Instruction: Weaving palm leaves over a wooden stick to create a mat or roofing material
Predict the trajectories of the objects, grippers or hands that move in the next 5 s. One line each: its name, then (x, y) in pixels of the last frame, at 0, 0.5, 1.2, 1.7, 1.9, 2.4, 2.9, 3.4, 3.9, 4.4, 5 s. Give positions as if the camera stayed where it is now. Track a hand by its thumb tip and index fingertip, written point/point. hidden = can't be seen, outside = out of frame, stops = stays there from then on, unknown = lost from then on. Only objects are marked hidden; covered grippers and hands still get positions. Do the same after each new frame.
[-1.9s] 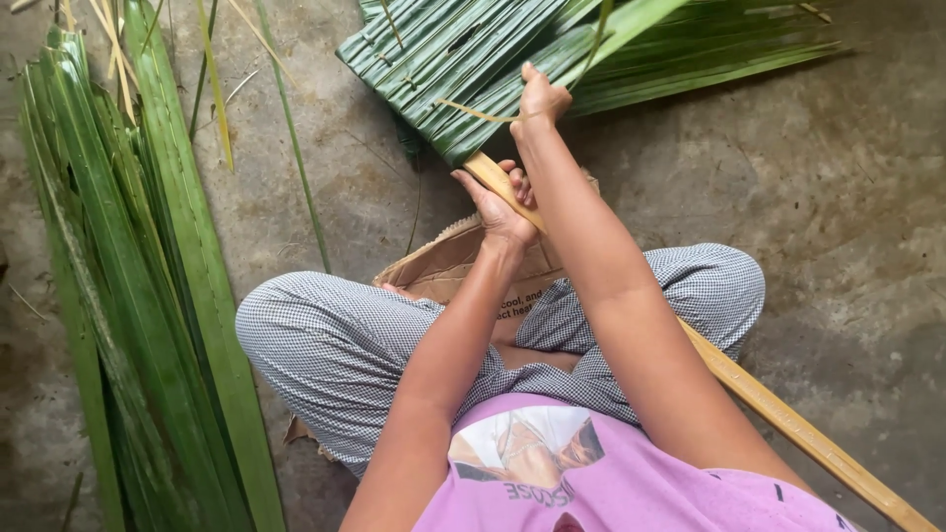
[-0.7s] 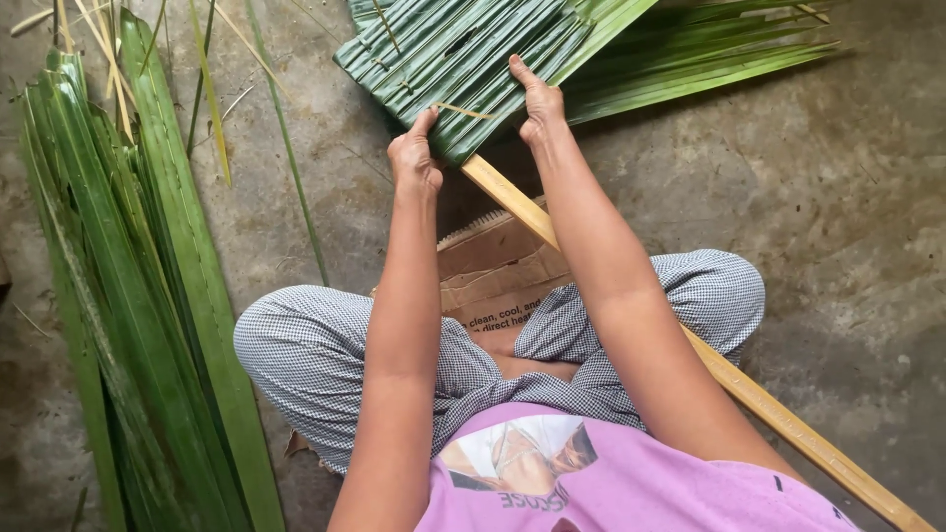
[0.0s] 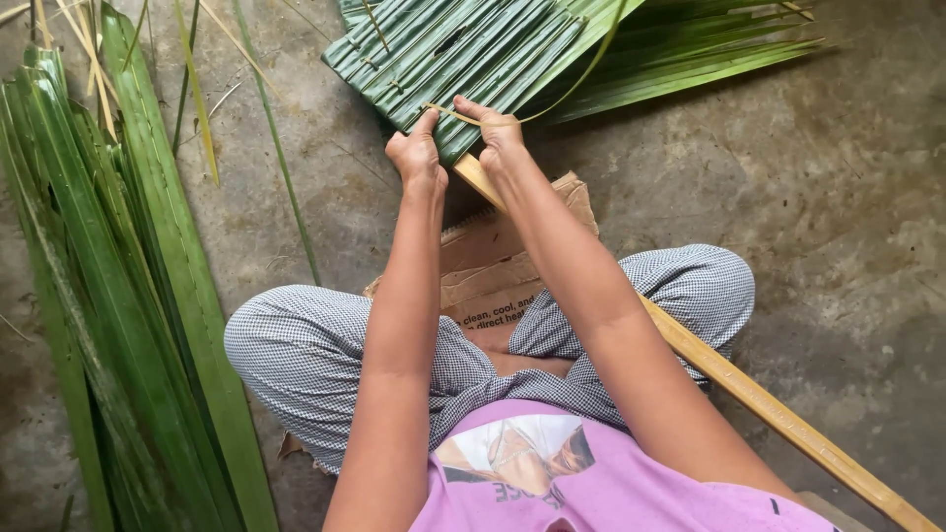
woven palm leaf panel: (455, 62) (459, 62) (463, 59) (458, 63) (457, 64) (461, 66) (456, 72) (457, 68) (456, 69) (449, 55) (460, 41)
thin stitching strip: (375, 27) (375, 27) (365, 3) (333, 40) (350, 61) (358, 56) (367, 59) (388, 70) (384, 61) (440, 57) (452, 23)
left hand: (428, 113)/(423, 117) (399, 116)/(390, 125) (375, 33)/(378, 36) (381, 84)/(385, 86) (411, 110)/(414, 113) (417, 109)/(420, 111) (419, 110)/(419, 114) (432, 121)/(427, 128) (430, 123)/(430, 125) (431, 118)/(425, 95) (435, 154)/(431, 120)
right hand: (460, 102)/(460, 99) (463, 101)/(465, 99) (458, 101)/(461, 108) (459, 104)/(461, 107) (459, 103)/(462, 110) (463, 106)/(466, 112) (459, 107)/(463, 107) (461, 107)/(464, 111) (462, 106)/(465, 113) (464, 64)/(463, 76) (476, 44)/(474, 62)

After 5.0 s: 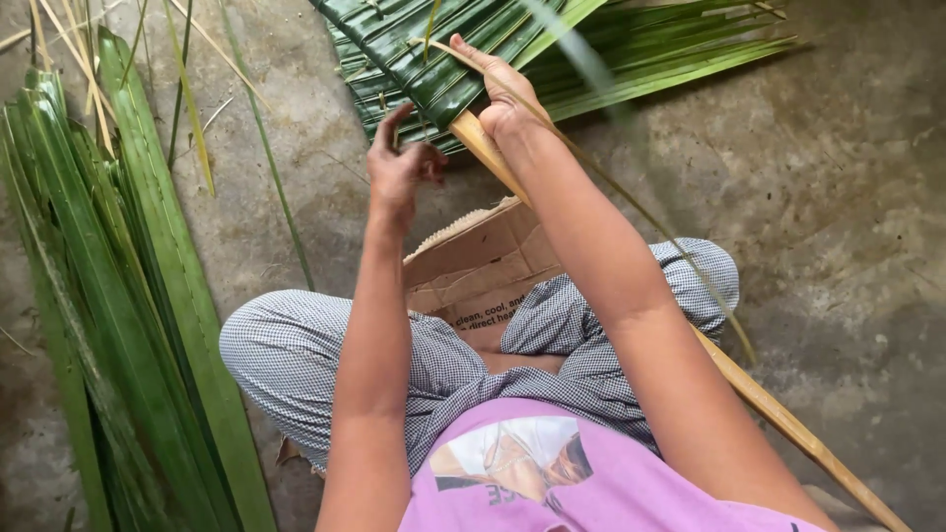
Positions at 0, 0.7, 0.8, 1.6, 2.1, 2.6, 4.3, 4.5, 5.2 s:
long wooden stick: (692, 334) (691, 333) (690, 334) (685, 331) (685, 335) (684, 340) (670, 329) stops
woven palm leaf panel: (440, 38) (430, 44) (429, 43) (422, 47) (428, 45) (436, 52) (451, 60) (451, 61) (445, 64)
thin stitching strip: (432, 21) (417, 32) (420, 31) (413, 36) (423, 33) (408, 57) hidden (307, 54) (330, 62)
left hand: (421, 152)/(416, 118) (422, 141)/(428, 119) (424, 142)/(428, 118) (435, 141)/(435, 118) (429, 146)/(431, 118) (433, 124)/(421, 108) unknown
right hand: (456, 40)/(455, 60) (448, 54)/(449, 72) (448, 55)/(450, 74) (439, 69)/(439, 68) (445, 66)/(447, 72) (449, 82)/(450, 83) (446, 99)/(447, 104) stops

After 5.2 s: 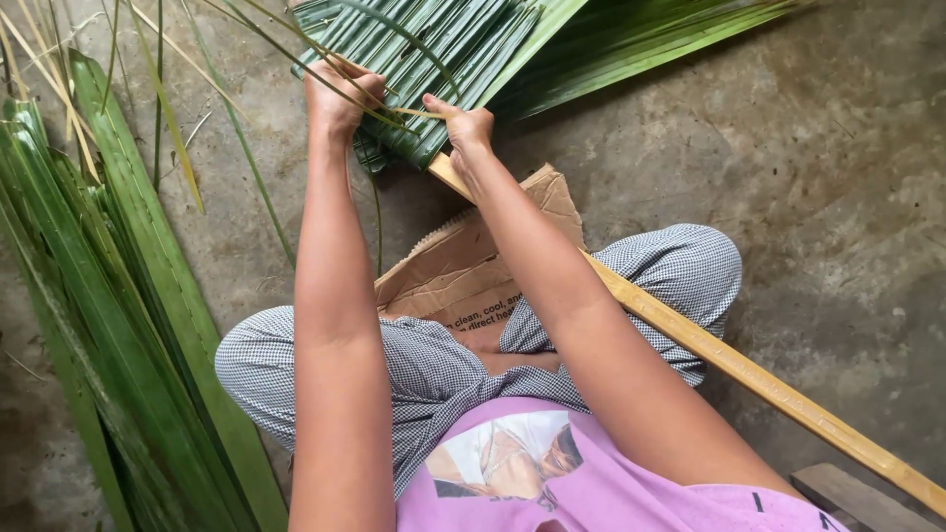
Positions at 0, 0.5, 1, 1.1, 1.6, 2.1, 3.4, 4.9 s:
long wooden stick: (677, 325) (680, 327) (675, 331) (678, 330) (678, 322) (688, 341) stops
woven palm leaf panel: (429, 64) (429, 64) (416, 59) (420, 59) (423, 46) (430, 37) stops
thin stitching strip: (310, 71) (336, 63) (327, 74) (339, 64) (314, 64) (351, 51) (308, 80) (344, 42)
left hand: (379, 81)/(379, 79) (403, 92)/(397, 90) (405, 154)/(402, 134) (414, 144)/(410, 137) (418, 121)/(412, 135) (379, 105)/(390, 123) (435, 141)/(431, 140) (445, 126)/(440, 136)
right hand: (428, 101)/(436, 109) (431, 102)/(435, 105) (407, 93)/(433, 107) (410, 94)/(434, 109) (414, 88)/(432, 103) (426, 97)/(436, 111) stops

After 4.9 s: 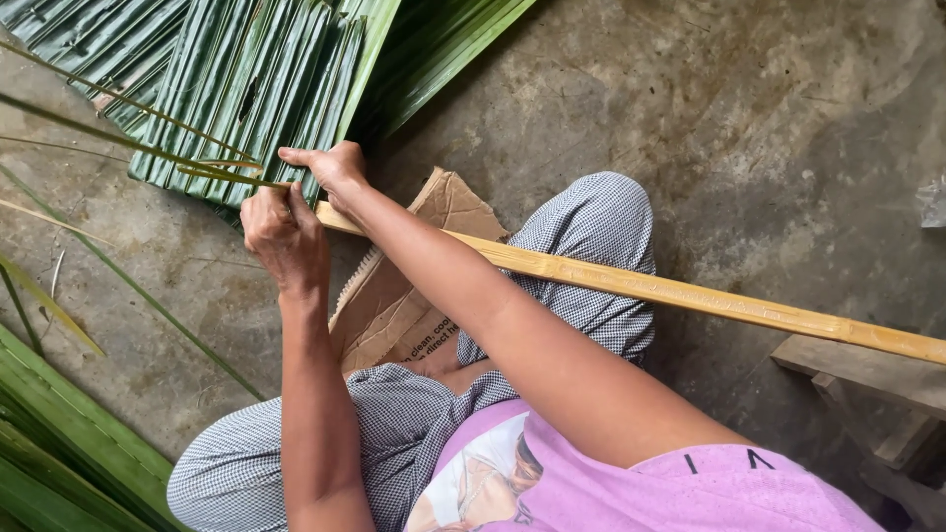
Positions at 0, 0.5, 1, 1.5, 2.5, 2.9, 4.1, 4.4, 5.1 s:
long wooden stick: (612, 279) (611, 278) (609, 278) (611, 276) (611, 277) (610, 276) (593, 277) stops
woven palm leaf panel: (256, 100) (254, 94) (253, 96) (252, 94) (257, 93) (256, 92) (248, 115) stops
thin stitching strip: (148, 148) (233, 108) (178, 139) hidden (177, 129) (173, 107) (66, 208) hidden hidden
left hand: (295, 184)/(295, 195) (293, 194)/(273, 163) (277, 183)/(280, 176) (296, 184)/(303, 171) (290, 183)/(291, 179) (291, 178)/(295, 183) (294, 189)/(301, 172) (305, 187)/(324, 182) (306, 191)/(324, 184)

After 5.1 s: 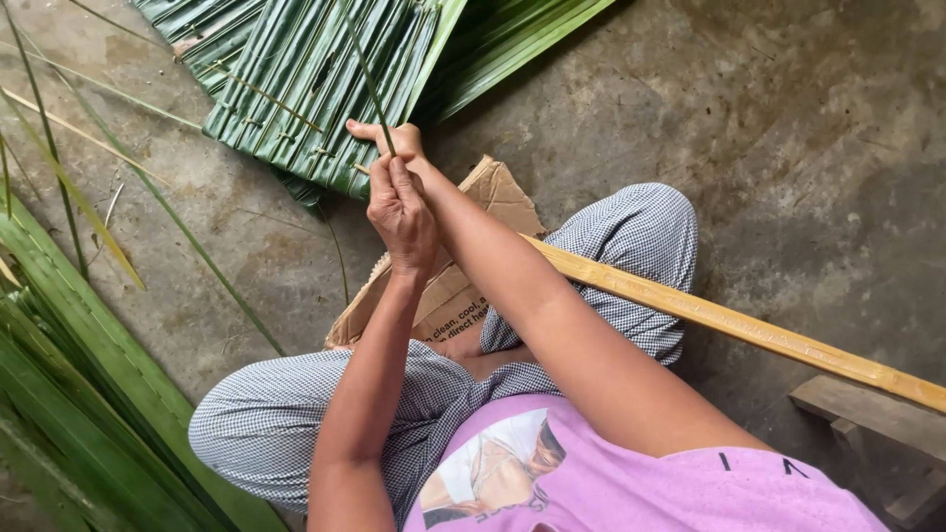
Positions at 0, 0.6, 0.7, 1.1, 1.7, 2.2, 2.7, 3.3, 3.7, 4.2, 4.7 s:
long wooden stick: (641, 291) (645, 287) (645, 288) (650, 287) (640, 261) (648, 268) (633, 278) stops
woven palm leaf panel: (328, 84) (331, 83) (332, 83) (336, 73) (299, 37) (319, 45) (301, 67) stops
thin stitching strip: hidden (369, 119) (354, 73) stops
long green palm leaf: (130, 362) (130, 362) (130, 362) (130, 362) (130, 362) (130, 362) (130, 362) (130, 362) (111, 368) (97, 360) outside
left hand: (393, 159)/(410, 155) (315, 157)/(329, 160) (317, 159)/(331, 159) (345, 155)/(346, 164) (323, 129)/(333, 122) (332, 149)/(333, 152) (204, 277)/(194, 279) (153, 292)/(125, 287) (129, 326)/(78, 339) (92, 340)/(75, 340) outside
right hand: (349, 121)/(374, 142) (350, 98)/(374, 116) (355, 99)/(378, 117) (459, 199)/(459, 198) (486, 198)/(478, 201) (467, 201)/(465, 164) (411, 303)/(396, 300) (414, 279)/(398, 278) (416, 276)/(402, 273) (416, 273)/(401, 269) (405, 255)/(397, 251)

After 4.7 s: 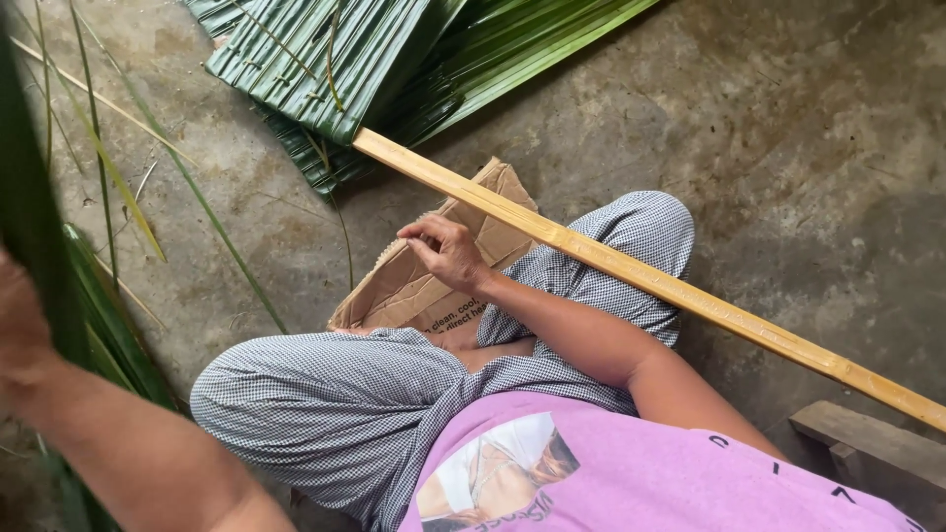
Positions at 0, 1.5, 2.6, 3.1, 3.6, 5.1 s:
long green palm leaf: (41, 251) (266, 313) (270, 296) (267, 294) (286, 288) (305, 254)
long green palm leaf: hidden (94, 307) (104, 291) (137, 224) (281, 269) (268, 266)
left hand: (21, 188)/(43, 191) (123, 336)/(120, 341) (70, 292)/(63, 287) (105, 136)/(95, 131) (409, 131)/(425, 108) (350, 177)/(333, 160)
right hand: (409, 240)/(401, 235) (409, 205)/(394, 183) (411, 201)/(394, 178) (409, 199)/(392, 176) (416, 190)/(405, 177) (440, 127)/(438, 126)

